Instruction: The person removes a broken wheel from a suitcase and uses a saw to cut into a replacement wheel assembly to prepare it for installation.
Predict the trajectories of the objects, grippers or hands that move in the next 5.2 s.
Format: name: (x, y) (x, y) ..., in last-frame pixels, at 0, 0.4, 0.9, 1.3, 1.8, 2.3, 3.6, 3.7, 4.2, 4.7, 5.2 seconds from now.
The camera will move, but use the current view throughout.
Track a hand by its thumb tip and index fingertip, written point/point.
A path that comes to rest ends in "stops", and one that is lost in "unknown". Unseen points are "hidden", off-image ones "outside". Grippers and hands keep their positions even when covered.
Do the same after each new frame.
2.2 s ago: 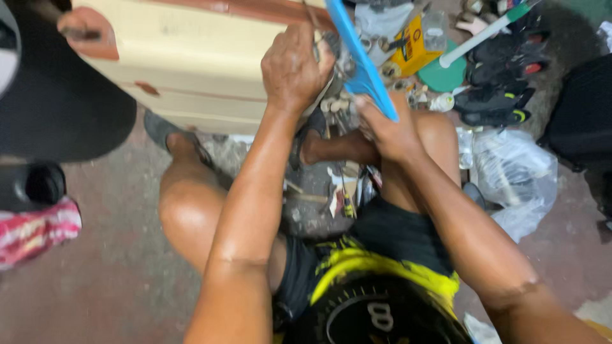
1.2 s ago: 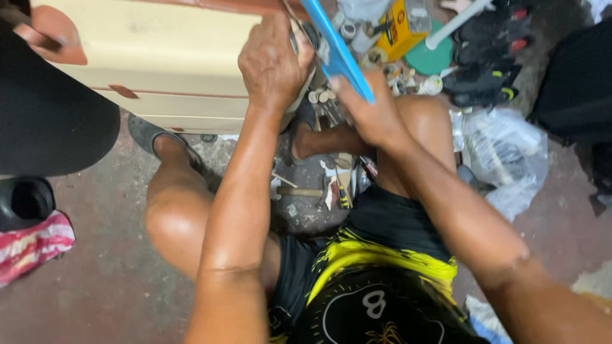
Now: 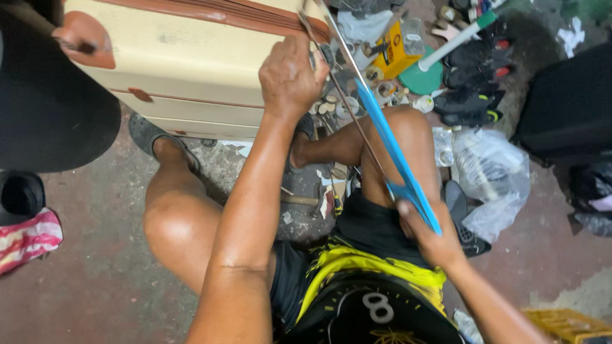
blue hacksaw: (381, 124) (344, 57) (353, 72) (318, 37) (320, 15) (324, 16) (380, 125) (372, 112) (366, 112) (368, 120) (380, 132)
cream suitcase with brown trim: (191, 57) (193, 52) (190, 56) (203, 66) (193, 48) (191, 47) (180, 56) (183, 54) (179, 53) (180, 47) (190, 52)
left hand: (318, 55)/(304, 53) (323, 54)/(308, 51) (323, 53)/(308, 50) (324, 58)/(304, 34) (320, 49)/(304, 42) (323, 52)/(307, 50) (317, 51)/(301, 45) (317, 52)/(301, 47) (317, 36)/(301, 24) (313, 45)/(300, 39) (319, 53)/(306, 46)
right hand: (397, 193)/(397, 204) (373, 143)/(376, 156) (374, 156)/(378, 172) (347, 117)/(355, 133) (347, 109)/(355, 127) (350, 112)/(355, 128) (401, 200)/(403, 214) (383, 179)/(383, 189) (384, 159)/(387, 176) (384, 170)/(380, 181) (395, 191)/(398, 203)

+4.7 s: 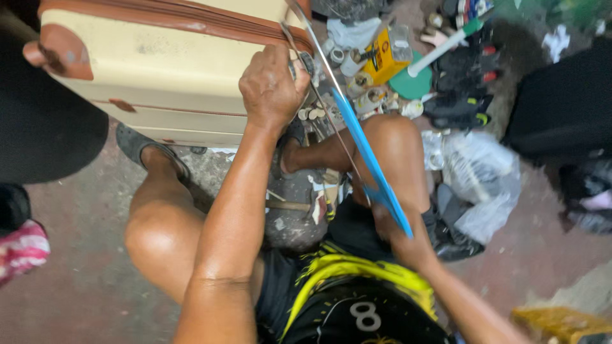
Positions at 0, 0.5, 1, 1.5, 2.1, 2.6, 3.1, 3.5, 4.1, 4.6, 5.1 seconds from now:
blue hacksaw: (356, 132) (368, 143) (367, 140) (370, 144) (423, 22) (369, 173) hidden hidden hidden (398, 130) (393, 90)
cream suitcase with brown trim: (170, 65) (180, 70) (184, 76) (175, 75) (192, 53) (235, 27) (227, 24) (233, 23) (261, 16) (228, 22) (210, 37)
left hand: (300, 61)/(287, 56) (306, 69)/(293, 62) (309, 68)/(295, 61) (309, 71)/(294, 66) (296, 66)/(281, 72) (288, 40)/(295, 48) (272, 36)/(282, 49) (277, 38)/(284, 53) (306, 57)/(292, 32) (296, 53)/(297, 43) (300, 70)/(289, 64)
right hand: (372, 181)/(369, 191) (384, 201)/(387, 213) (385, 204)/(383, 210) (386, 208)/(387, 218) (416, 120)/(420, 142) (387, 208)/(386, 208) (373, 220)/(370, 213) (372, 218)/(371, 215) (376, 223)/(370, 219) (418, 205)/(421, 213) (418, 181)/(423, 194)

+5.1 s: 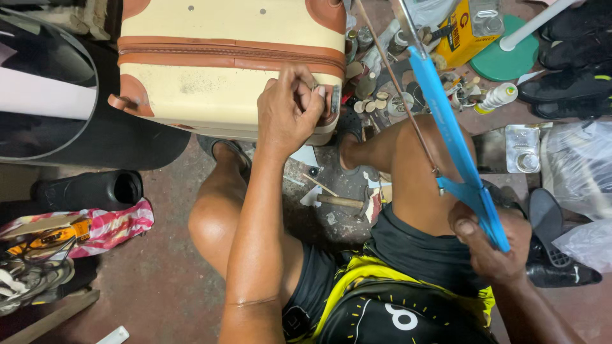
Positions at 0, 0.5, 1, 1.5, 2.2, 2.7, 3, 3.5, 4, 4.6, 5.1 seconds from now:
blue hacksaw: (440, 105) (362, 124) (352, 114) (357, 125) (328, 58) (313, 48) (377, 131) (381, 140) (383, 136) (331, 81) (318, 62)
cream suitcase with brown trim: (229, 69) (228, 66) (225, 68) (214, 73) (219, 83) (208, 86) (207, 81) (208, 78) (205, 83) (211, 90) (210, 82)
left hand: (323, 91)/(312, 85) (312, 89)/(305, 96) (321, 91)/(307, 95) (326, 88)/(311, 90) (326, 82)/(309, 78) (322, 81)/(303, 75) (322, 84)/(305, 75) (321, 81)/(303, 72) (319, 81)/(299, 63) (323, 84)/(305, 74) (321, 83)/(305, 81)
right hand: (459, 221)/(467, 236) (409, 225)/(414, 233) (397, 213)/(404, 225) (384, 205)/(384, 212) (357, 128)/(370, 144) (354, 128)/(366, 141) (392, 201)/(400, 210) (401, 208)/(401, 208) (407, 207)/(413, 214) (382, 180)/(384, 184) (362, 138)/(369, 147)

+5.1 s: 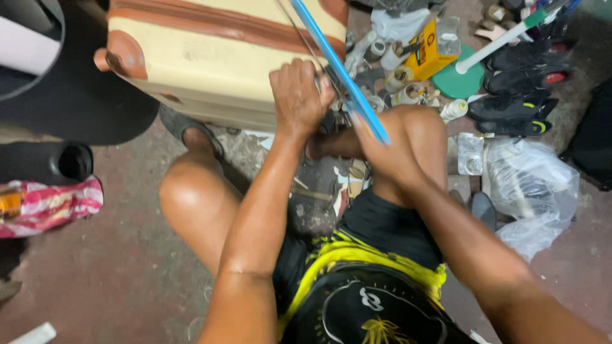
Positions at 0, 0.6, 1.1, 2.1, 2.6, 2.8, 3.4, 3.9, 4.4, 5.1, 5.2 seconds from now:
blue hacksaw: (329, 55) (320, 50) (335, 57) (330, 43) (338, 50) (357, 104) (384, 146) (383, 137) (389, 140) (337, 53) (336, 54)
cream suitcase with brown trim: (222, 57) (218, 57) (227, 63) (215, 55) (220, 57) (216, 69) (210, 65) (215, 53) (209, 60) (219, 65) (216, 56)
left hand: (327, 75)/(313, 72) (325, 77)/(310, 75) (328, 77)/(315, 69) (330, 76)/(315, 69) (330, 71)/(316, 67) (325, 73)/(309, 56) (319, 70)/(305, 63) (327, 68)/(310, 63) (324, 69)/(308, 60) (331, 74)/(316, 71) (333, 74)/(318, 66)
right hand: (361, 128)/(364, 138) (347, 120)/(358, 137) (354, 122)/(359, 134) (351, 117)/(355, 135) (355, 112)/(367, 131) (385, 184)/(384, 184) (404, 225)/(407, 247) (405, 212)/(402, 226) (412, 223)/(412, 244) (347, 108)/(357, 130) (359, 121)/(365, 139)

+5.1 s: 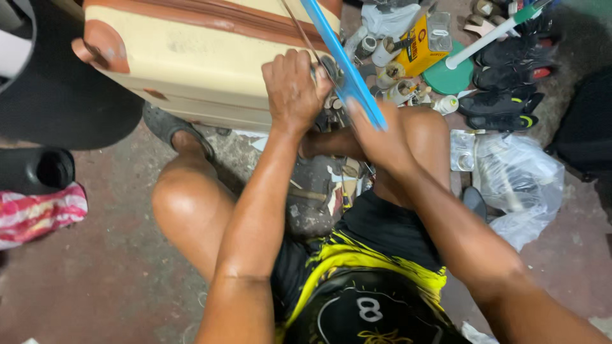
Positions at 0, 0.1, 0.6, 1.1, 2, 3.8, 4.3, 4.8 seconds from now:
blue hacksaw: (330, 40) (327, 41) (330, 30) (338, 39) (342, 64) (369, 101) (363, 101) (371, 107)
cream suitcase with brown trim: (206, 55) (202, 47) (197, 43) (195, 58) (197, 64) (199, 56) (203, 59) (194, 58)
left hand: (323, 63)/(307, 60) (325, 63)/(310, 55) (326, 59)/(308, 48) (327, 61)/(311, 56) (328, 58)/(312, 53) (323, 57)/(309, 48) (324, 54)/(310, 49) (321, 58)/(305, 47)
right hand: (341, 98)/(352, 120) (353, 111)/(360, 129) (352, 105)/(356, 119) (353, 103)/(354, 119) (358, 111)/(363, 119) (390, 174)/(388, 189) (393, 174)/(394, 188) (395, 186)/(395, 198)

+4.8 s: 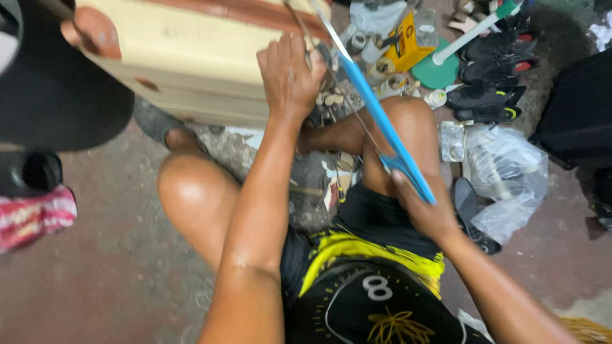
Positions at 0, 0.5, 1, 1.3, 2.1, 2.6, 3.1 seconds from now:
blue hacksaw: (371, 100) (373, 94) (372, 90) (337, 15) (387, 115) (386, 118) outside
cream suitcase with brown trim: (193, 48) (196, 47) (195, 48) (197, 41) (192, 44) (192, 43) (202, 16)
left hand: (323, 49)/(306, 38) (325, 51)/(309, 50) (326, 49)/(307, 32) (327, 43)/(310, 38) (323, 46)/(308, 39) (325, 42)/(308, 29) (318, 37)/(300, 39)
right hand: (395, 179)/(395, 191) (399, 176)/(402, 189) (398, 173)/(393, 170) (355, 82)/(360, 105) (404, 185)/(399, 191) (404, 196)/(404, 210) (392, 87)/(388, 96)

